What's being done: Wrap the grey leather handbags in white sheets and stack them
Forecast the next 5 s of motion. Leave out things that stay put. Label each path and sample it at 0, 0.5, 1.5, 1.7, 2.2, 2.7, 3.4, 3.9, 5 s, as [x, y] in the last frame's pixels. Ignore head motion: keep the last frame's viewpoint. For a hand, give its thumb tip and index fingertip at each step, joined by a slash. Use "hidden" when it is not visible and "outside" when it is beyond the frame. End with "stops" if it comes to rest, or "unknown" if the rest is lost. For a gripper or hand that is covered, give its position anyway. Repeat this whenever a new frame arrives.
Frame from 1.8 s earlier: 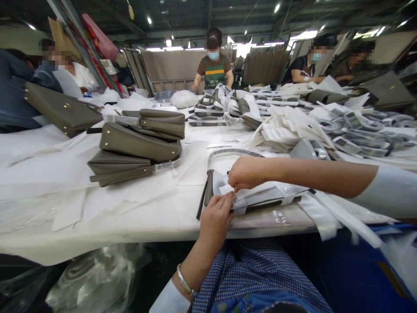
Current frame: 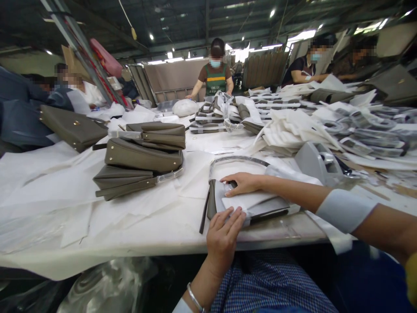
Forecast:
grey handbag wrapped in white sheet: [251, 202] [248, 201] [253, 197] [250, 198] [247, 189] [241, 187] [265, 215] stops
coiled strap in plastic: hidden hidden hidden hidden hidden hidden [267, 153] [282, 142] [256, 144]
left hand: [236, 223]/[246, 214] [238, 225]/[247, 217] [213, 209]/[214, 198] [217, 193]/[210, 183] [232, 193]/[208, 172] [208, 171]/[205, 167] [287, 129]/[268, 146] [287, 129]/[268, 150] [264, 138]/[244, 140]
right hand: [226, 197]/[219, 182] [224, 179]/[221, 180] [287, 176]/[286, 166] [295, 181]/[291, 176] [336, 137]/[327, 133] [350, 139]/[354, 145] [272, 173]/[262, 164] [261, 159]/[257, 141] [367, 191]/[376, 198]

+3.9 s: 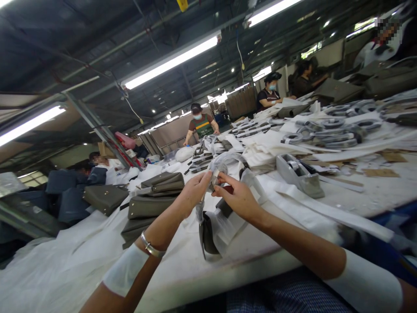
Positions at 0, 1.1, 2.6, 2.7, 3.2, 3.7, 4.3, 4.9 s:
coiled strap in plastic: [223, 174] [208, 180] [219, 176] [218, 176] [213, 178] [217, 174] [217, 178] [219, 182]
small cardboard strip: hidden hidden [224, 194] [222, 193] [221, 192] [215, 182] [212, 184] [213, 186]
left hand: [214, 170]/[219, 180] [206, 177]/[204, 178] [213, 185]/[212, 176] [211, 183]/[196, 168] [212, 184]/[208, 183] [217, 186]/[213, 184] [209, 188]/[213, 180] [215, 197]/[213, 181]
right hand: [216, 187]/[213, 176] [333, 183]/[340, 188] [212, 180]/[213, 188] [212, 181]/[212, 188] [221, 194]/[219, 185] [219, 181]/[218, 185] [214, 184]/[221, 191] [215, 183]/[219, 189]

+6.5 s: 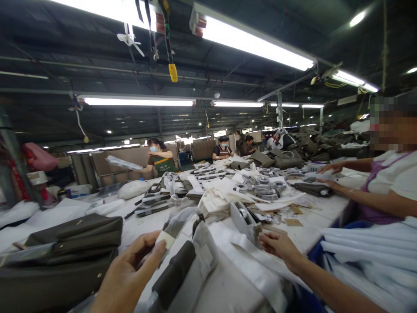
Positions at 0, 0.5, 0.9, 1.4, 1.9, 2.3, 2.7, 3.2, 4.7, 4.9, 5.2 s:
coiled strap in plastic: [171, 233] [175, 233] [171, 234] [171, 235] [173, 237] [181, 241] [174, 237] [175, 242] [171, 252] stops
small cardboard strip: [165, 240] [172, 240] [173, 241] [176, 246] [179, 247] [189, 253] [177, 245] hidden [172, 234] stops
hang tag with string: hidden hidden hidden hidden hidden hidden hidden hidden hidden [282, 202] [255, 199]
left hand: [167, 239]/[165, 236] [171, 245]/[172, 240] [173, 250]/[173, 241] [173, 255]/[172, 242] [176, 255]/[176, 245] [179, 261]/[182, 251] [171, 252]/[174, 245] [175, 265]/[177, 244] unknown
right hand: [257, 234]/[260, 236] [224, 245]/[223, 246] [177, 245]/[182, 256] [182, 251]/[182, 260] [181, 253]/[183, 238] [176, 256]/[172, 253] [193, 247]/[191, 236] [170, 244]/[169, 239] [279, 204]/[281, 205] [277, 191]/[276, 193] [256, 186]/[255, 188]

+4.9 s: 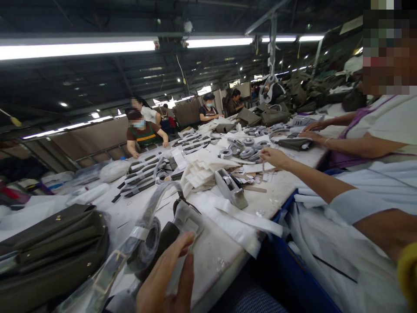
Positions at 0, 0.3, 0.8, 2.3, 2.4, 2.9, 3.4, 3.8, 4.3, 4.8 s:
grey handbag wrapped in white sheet: [166, 248] [166, 248] [166, 248] [166, 248] [166, 248] [166, 248] [166, 248] [166, 248] [191, 233] [188, 254]
hang tag with string: [263, 167] [233, 176] [210, 197] [186, 261] [188, 256] [141, 302] [139, 303] outside outside outside
left hand: [196, 249]/[194, 227] [228, 188]/[224, 175] [212, 195]/[217, 194] [127, 230]/[140, 208] [104, 232]/[119, 215] outside/[123, 299] [73, 305]/[90, 303] outside/[60, 310] outside/[68, 309] outside
right hand: [259, 156]/[258, 158] [233, 162]/[234, 163] [217, 207]/[206, 182] [175, 242]/[171, 237] [179, 242]/[178, 240] [137, 296]/[133, 289] outside/[133, 277] outside outside outside

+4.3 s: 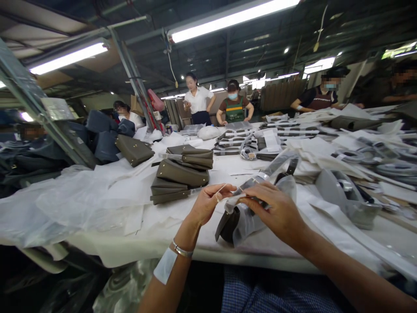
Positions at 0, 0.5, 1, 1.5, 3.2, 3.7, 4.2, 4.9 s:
grey handbag wrapped in white sheet: [254, 209] [250, 219] [248, 223] [252, 211] [246, 135] stops
coiled strap in plastic: hidden hidden hidden [253, 205] [249, 154] stops
grey leather handbag: [195, 156] [195, 156] [195, 156] [195, 156] [195, 156] [198, 156] [215, 128] [264, 219]
left hand: [222, 195]/[232, 189] [244, 205]/[241, 183] [240, 210]/[226, 175] [224, 230]/[231, 216] [230, 156]/[231, 150] [204, 164]/[205, 147] [208, 113]/[205, 112] [224, 209]/[232, 205]
right hand: [244, 200]/[241, 198] [245, 198]/[235, 193] [249, 207]/[241, 206] [252, 195]/[242, 184] unknown

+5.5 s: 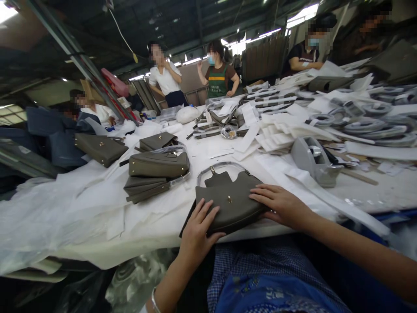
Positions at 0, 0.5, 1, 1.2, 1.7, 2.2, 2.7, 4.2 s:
white wrapping sheet: hidden [203, 162] [203, 162] [203, 162] [203, 162] [203, 167] [224, 200] [233, 203]
left hand: [221, 234]/[219, 209] [223, 223]/[233, 207] [239, 238]/[238, 214] [239, 237]/[237, 214] [238, 238]/[237, 215] [236, 234]/[236, 213] [236, 232]/[237, 213] [235, 213]/[231, 196]
right hand: [262, 211]/[250, 198] [258, 206]/[239, 200] [241, 209]/[235, 207] [203, 195]/[195, 196] [204, 178]/[198, 173] [199, 166]/[192, 169] [240, 208]/[227, 202] [246, 216]/[233, 201]

